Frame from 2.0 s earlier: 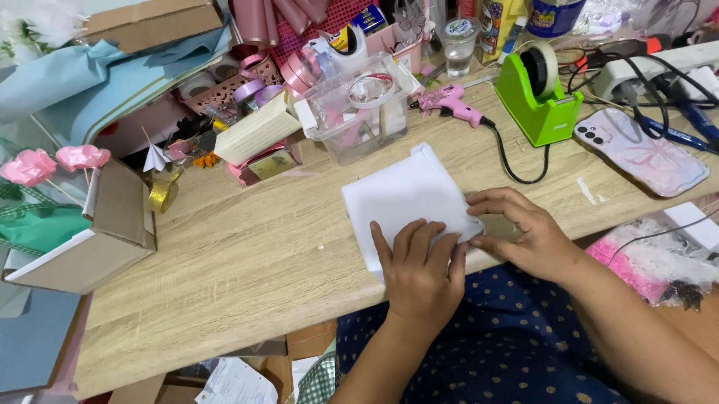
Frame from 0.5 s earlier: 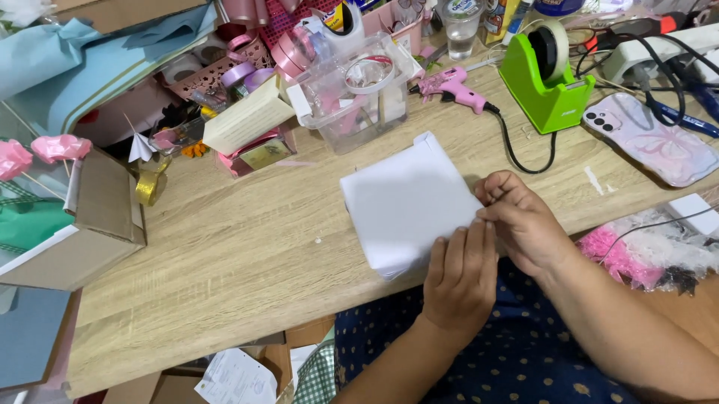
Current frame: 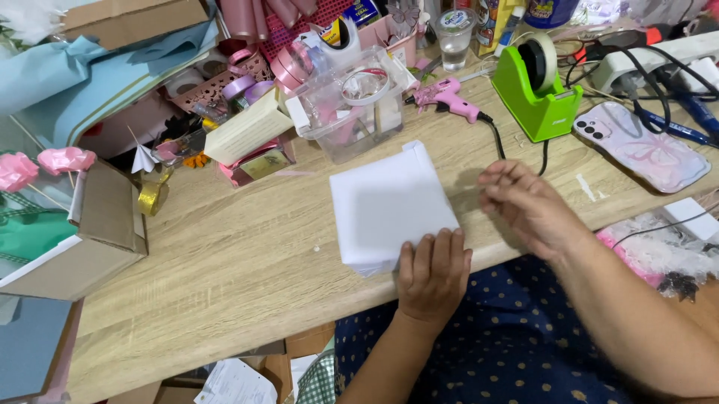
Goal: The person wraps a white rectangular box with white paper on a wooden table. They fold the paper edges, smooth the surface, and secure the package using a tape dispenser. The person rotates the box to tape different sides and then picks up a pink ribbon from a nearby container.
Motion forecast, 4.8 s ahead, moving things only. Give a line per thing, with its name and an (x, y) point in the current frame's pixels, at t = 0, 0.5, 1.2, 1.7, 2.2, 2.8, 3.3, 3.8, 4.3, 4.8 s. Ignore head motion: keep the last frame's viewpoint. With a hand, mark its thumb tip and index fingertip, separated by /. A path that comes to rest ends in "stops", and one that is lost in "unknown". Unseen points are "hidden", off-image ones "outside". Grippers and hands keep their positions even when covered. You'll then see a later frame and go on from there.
left hand: (469, 247)/(460, 232) (456, 254)/(448, 238) (454, 255)/(449, 236) (453, 254)/(448, 235) (455, 258)/(453, 233) (450, 256)/(455, 236) (435, 251)/(404, 215) (439, 268)/(397, 231) (395, 278)/(381, 250) (428, 269)/(420, 250)
right hand: (490, 191)/(491, 172) (572, 79)/(573, 94) (575, 87)/(576, 93) (557, 108)/(561, 114) (462, 173)/(460, 169) (438, 226)/(428, 204) (444, 178)/(440, 144) (437, 189)/(436, 161) (430, 264)/(424, 245) (449, 251)/(432, 228)

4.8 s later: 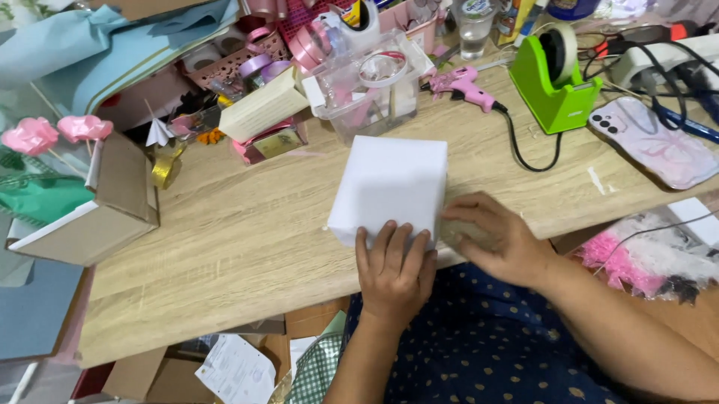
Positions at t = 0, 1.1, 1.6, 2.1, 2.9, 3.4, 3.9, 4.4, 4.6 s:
white paper-wrapped box: (392, 192) (391, 191) (393, 190) (391, 192) (386, 192) (386, 190) (391, 194) (388, 184) (379, 166)
left hand: (435, 249)/(428, 231) (437, 247)/(426, 236) (436, 243)/(429, 234) (436, 247)/(427, 238) (438, 249)/(430, 234) (438, 249)/(424, 231) (429, 254)/(410, 230) (379, 216)/(317, 191) (316, 205)/(298, 197)
right hand: (456, 234)/(441, 211) (594, 89)/(589, 103) (583, 100)/(584, 107) (466, 181)/(457, 179) (426, 223)/(402, 211) (425, 217)/(404, 185) (452, 148)/(464, 122) (480, 149)/(442, 147) (506, 135)/(471, 122)

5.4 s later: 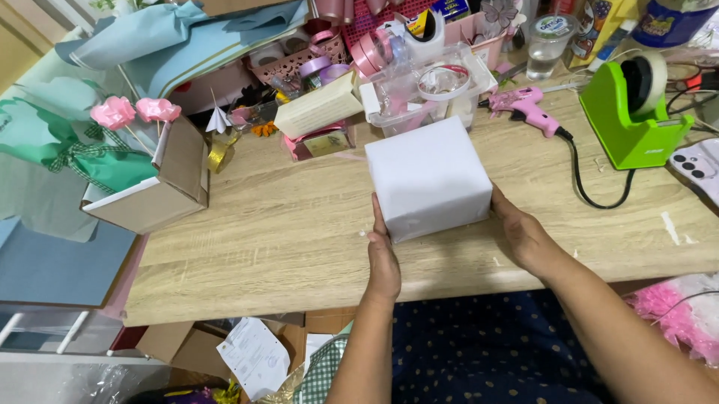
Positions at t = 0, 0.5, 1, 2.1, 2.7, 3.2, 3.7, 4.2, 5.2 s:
left hand: (365, 235)/(374, 195) (367, 234)/(376, 196) (368, 234)/(376, 196) (370, 245)/(356, 205) (373, 241)/(359, 202) stops
right hand: (513, 214)/(482, 177) (497, 211)/(480, 175) (494, 210)/(481, 174) (525, 228)/(498, 174) (513, 227)/(491, 174) (502, 222)/(491, 174) (499, 225)/(491, 177) (495, 225)/(490, 177) (487, 225)/(491, 177)

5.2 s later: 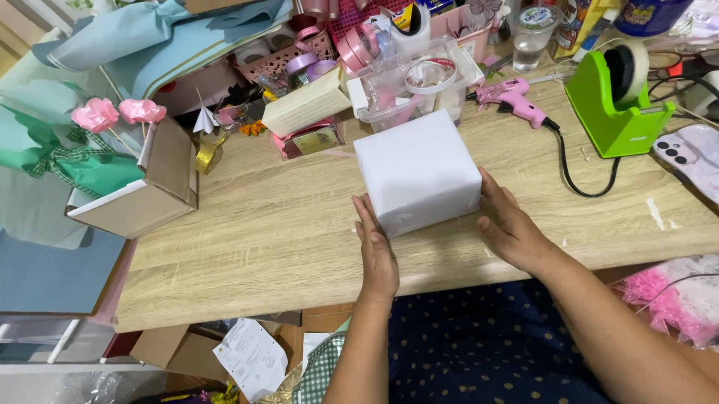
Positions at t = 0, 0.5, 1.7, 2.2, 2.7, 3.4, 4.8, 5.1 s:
right hand: (476, 217)/(479, 170) (473, 221)/(481, 169) (458, 227)/(474, 163) stops

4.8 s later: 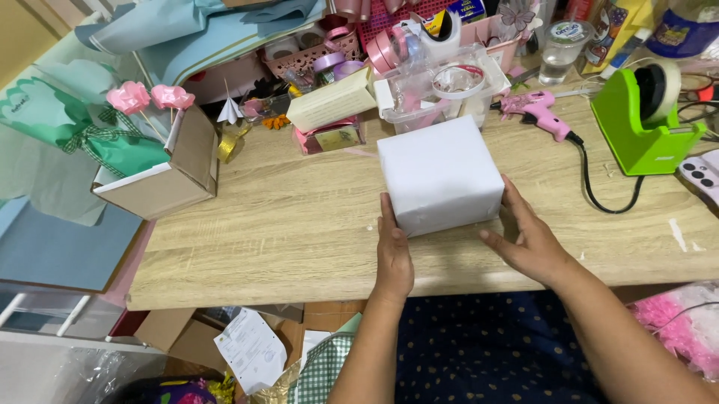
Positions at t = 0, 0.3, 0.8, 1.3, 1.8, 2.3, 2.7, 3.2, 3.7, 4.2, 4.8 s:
white paper-wrapped box: (439, 175) (439, 175) (440, 175) (440, 175) (440, 175) (439, 175) (440, 174) (443, 175) (443, 175) (440, 175) (431, 192)
left hand: (391, 230)/(381, 195) (387, 228)/(378, 194) (389, 228)/(380, 194) (388, 228)/(379, 195) (395, 226)/(384, 195) (397, 226)/(386, 196) (397, 225)/(387, 196) (404, 232)/(388, 195) (408, 230)/(388, 197) (395, 237)/(355, 209) (403, 241)/(364, 203)
right hand: (476, 233)/(499, 173) (478, 234)/(499, 175) (473, 232)/(497, 171) (475, 232)/(499, 173) (474, 232)/(499, 173) (476, 233)/(500, 174) (475, 233)/(499, 173) (480, 236)/(500, 172) (484, 233)/(497, 171) (495, 237)/(532, 172) (489, 241)/(501, 191)

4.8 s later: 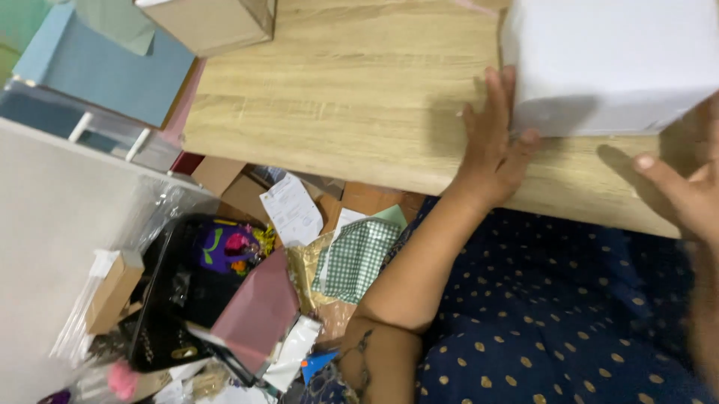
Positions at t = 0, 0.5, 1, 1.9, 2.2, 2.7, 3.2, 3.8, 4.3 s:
white paper-wrapped box: (612, 62) (625, 45) (621, 50) (645, 114) (647, 111) (669, 107) stops
left hand: (531, 131)/(486, 66) (534, 136)/(475, 83) (566, 144)/(496, 69) (586, 223)/(554, 102) (606, 196)/(583, 105) (629, 212)/(613, 142) (671, 202)/(662, 146) (693, 198)/(671, 137) (713, 209)/(672, 142)
right hand: (634, 160)/(702, 88) (651, 159)/outside (627, 183)/outside (658, 192)/outside (663, 193)/outside outside (663, 201)/(708, 178) (658, 196)/(718, 181) (669, 211)/(716, 198)

